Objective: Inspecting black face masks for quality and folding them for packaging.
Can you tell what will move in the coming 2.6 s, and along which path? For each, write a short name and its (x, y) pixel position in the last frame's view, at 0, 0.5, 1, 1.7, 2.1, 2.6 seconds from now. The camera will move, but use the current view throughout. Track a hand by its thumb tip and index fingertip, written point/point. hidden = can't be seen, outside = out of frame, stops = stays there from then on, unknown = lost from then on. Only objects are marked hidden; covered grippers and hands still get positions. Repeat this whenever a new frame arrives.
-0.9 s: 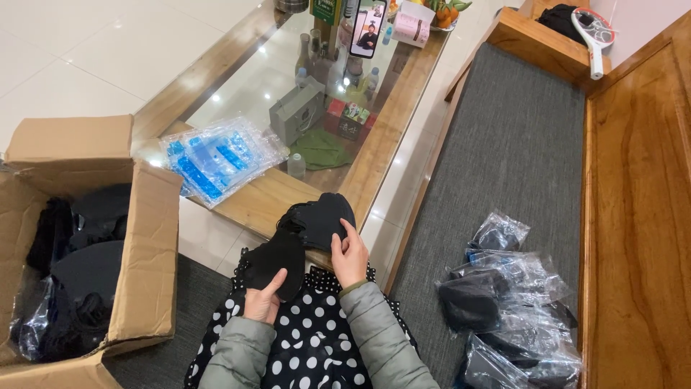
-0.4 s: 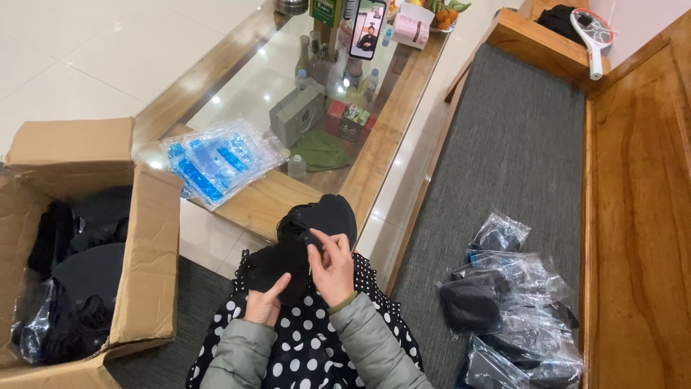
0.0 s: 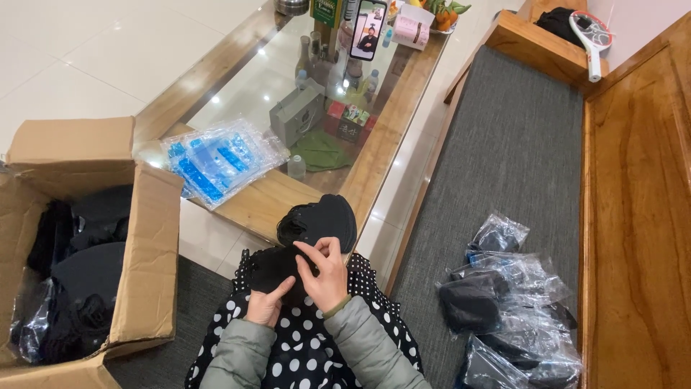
black face mask: (281, 269) (273, 262) (298, 238) (326, 223) stops
left hand: (292, 280)/(283, 257) (278, 272)/(268, 256) (276, 277)/(262, 255) (268, 272)/(258, 255) (272, 273)/(260, 253) (275, 271)/(268, 254)
right hand: (299, 256)/(295, 243) (290, 276)/(290, 273) (319, 248)/(319, 242) (342, 231)/(344, 225) (337, 234)/(342, 222) (336, 234)/(340, 221)

